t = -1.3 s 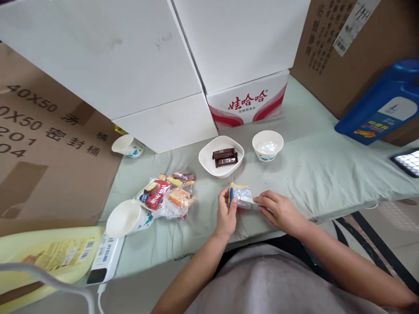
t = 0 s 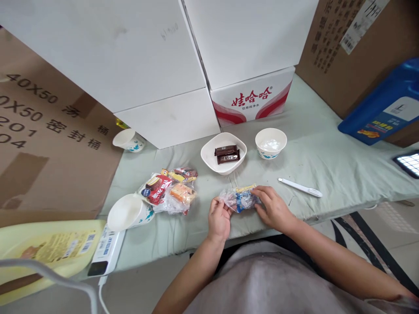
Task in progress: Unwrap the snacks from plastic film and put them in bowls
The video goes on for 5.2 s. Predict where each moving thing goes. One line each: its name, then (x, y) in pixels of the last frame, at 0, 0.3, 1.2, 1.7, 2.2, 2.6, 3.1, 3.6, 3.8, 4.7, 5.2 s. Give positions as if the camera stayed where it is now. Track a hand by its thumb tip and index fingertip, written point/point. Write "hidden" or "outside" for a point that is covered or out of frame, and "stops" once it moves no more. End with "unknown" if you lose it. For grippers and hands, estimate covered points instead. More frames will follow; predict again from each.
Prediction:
blue and yellow snack packets: (244, 198) (243, 199) (238, 199) (242, 201) (236, 205) (236, 205) (236, 205) (240, 202) (235, 199) (223, 159) (223, 159)
clear plastic film: (236, 198) (237, 200) (249, 194) (249, 196) (246, 206) (243, 206) (239, 202) (243, 200) (244, 203) (245, 205) (248, 207)
left hand: (224, 198)/(224, 201) (225, 199)/(221, 199) (220, 199)/(224, 197) (244, 230)/(245, 230) (225, 221)/(222, 216) (220, 209)/(218, 201) (231, 220)/(222, 194) (240, 212)/(242, 190) (232, 207)/(235, 187) (237, 210)/(229, 191) (240, 213)/(232, 190)
right hand: (255, 204)/(249, 192) (251, 202)/(248, 201) (278, 186)/(274, 185) (258, 219)/(256, 219) (267, 206)/(262, 189) (266, 202)/(266, 185) (249, 220)/(247, 186) (251, 221)/(250, 187) (254, 219)/(252, 187) (264, 217)/(264, 197) (252, 197)/(259, 170)

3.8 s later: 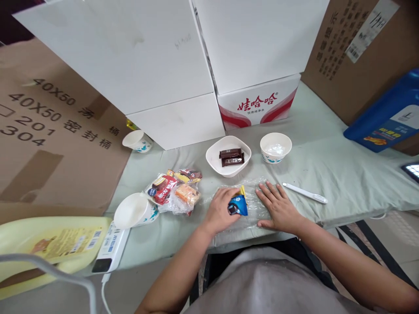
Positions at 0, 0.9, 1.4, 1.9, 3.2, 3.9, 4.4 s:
blue and yellow snack packets: (238, 202) (227, 162) stops
left hand: (236, 210)/(239, 190) (240, 213)/(232, 194) (243, 217)/(236, 193) (227, 246)/(228, 231) (216, 209)/(214, 202) (240, 217)/(242, 205) (246, 222)/(244, 201)
right hand: (257, 224)/(256, 191) (267, 221)/(267, 201) (255, 201)/(263, 174) (287, 229)/(276, 201) (276, 199)/(277, 189) (270, 191)/(272, 185) (260, 212)/(257, 193)

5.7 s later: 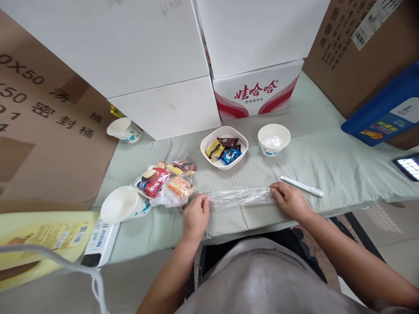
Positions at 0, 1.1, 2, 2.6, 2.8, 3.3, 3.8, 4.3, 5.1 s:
clear plastic film: (240, 197) (262, 214) (257, 201) (254, 199) (256, 197) (252, 190) (256, 190) (270, 168) (274, 139)
left hand: (207, 198)/(208, 199) (261, 230)/(267, 211) (247, 204)/(249, 202) (252, 200)/(256, 192) (251, 202)/(257, 197) (246, 196)/(252, 192) (247, 195)/(250, 191) (247, 195)/(250, 192) (220, 202)/(222, 189)
right hand: (273, 190)/(269, 189) (287, 233)/(278, 235) (250, 188)/(247, 182) (263, 220)/(257, 210) (263, 211)/(256, 210) (252, 184)/(251, 182) (253, 198)/(250, 180) (269, 171)/(264, 165) (293, 179)/(294, 174)

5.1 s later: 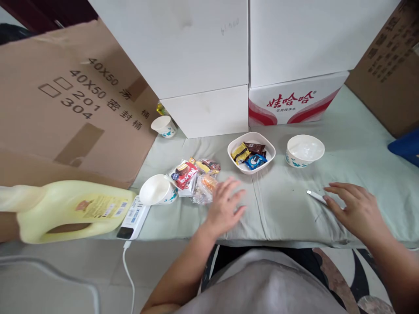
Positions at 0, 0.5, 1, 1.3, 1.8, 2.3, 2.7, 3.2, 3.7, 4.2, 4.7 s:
white utility knife: (322, 200) (327, 201) (324, 198) (321, 198) (322, 198) (285, 204) (321, 195) (336, 201) stops
orange snack packet: (209, 184) (221, 193) (218, 197) (253, 219) (271, 215) (268, 196) (271, 197) (271, 197) (270, 197) (271, 198) (269, 201)
clear plastic film: (206, 189) (221, 197) (219, 199) (254, 221) (271, 221) (268, 198) (273, 196) (263, 195) (264, 193) (266, 192) (268, 195)
left hand: (242, 205)/(246, 192) (223, 187)/(226, 186) (218, 207)/(223, 191) (252, 228)/(255, 210) (273, 219)/(270, 210) (259, 188)/(262, 191) (275, 209)/(271, 191) (250, 192)/(251, 190) (254, 204)/(254, 195) (245, 211)/(249, 213) (270, 216)/(272, 209)
right hand: (323, 196)/(324, 191) (324, 203)/(320, 197) (323, 202)/(319, 196) (320, 201)/(315, 195) (319, 201)/(316, 195) (289, 210)/(280, 202) (319, 198)/(314, 193) (285, 206)/(283, 195) (281, 202)/(279, 191) (298, 210)/(289, 207) (294, 206)/(286, 203)

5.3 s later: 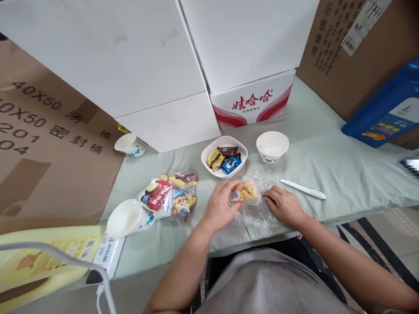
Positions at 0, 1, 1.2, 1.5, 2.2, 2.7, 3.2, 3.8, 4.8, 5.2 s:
orange snack packet: (244, 193) (217, 162) stops
clear plastic film: (255, 201) (243, 205) (244, 211) (244, 202) (245, 198) (247, 196) (247, 196) (242, 199) stops
left hand: (237, 199)/(239, 181) (218, 235)/(217, 237) (216, 240)/(219, 239) (213, 218)/(212, 210) (220, 202)/(221, 195) (238, 215)/(239, 197) (234, 215)/(229, 196) (255, 224)/(260, 210) (208, 231)/(212, 231) (210, 203)/(210, 203)
right hand: (267, 197)/(264, 197) (279, 233)/(277, 223) (286, 227)/(286, 231) (283, 213)/(280, 199) (273, 196)/(268, 190) (262, 191)/(264, 179) (273, 203)/(273, 196) (267, 172)/(266, 171) (281, 210)/(276, 210) (273, 189)/(273, 186)

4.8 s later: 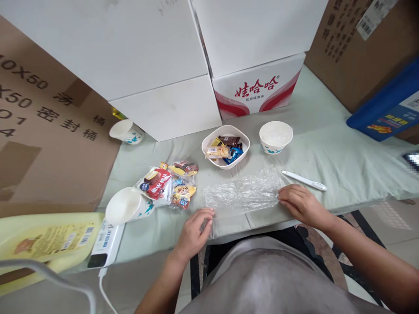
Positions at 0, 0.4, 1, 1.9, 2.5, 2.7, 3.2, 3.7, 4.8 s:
clear plastic film: (244, 193) (242, 191) (244, 189) (240, 199) (246, 201) (245, 197) (247, 199) (242, 195) (272, 138)
left hand: (208, 220)/(213, 220) (210, 193)/(210, 193) (240, 209)/(234, 188) (240, 201)/(241, 202) (241, 199)/(242, 191) (243, 201)/(244, 190) (240, 203)/(245, 189) (240, 200)/(242, 194) (233, 195)/(237, 194)
right hand: (282, 200)/(276, 200) (274, 180)/(273, 178) (263, 204)/(262, 181) (259, 220)/(254, 194) (258, 213)/(253, 200) (256, 219)/(248, 210) (248, 207)/(246, 207) (243, 189)/(246, 189) (272, 142)/(271, 141)

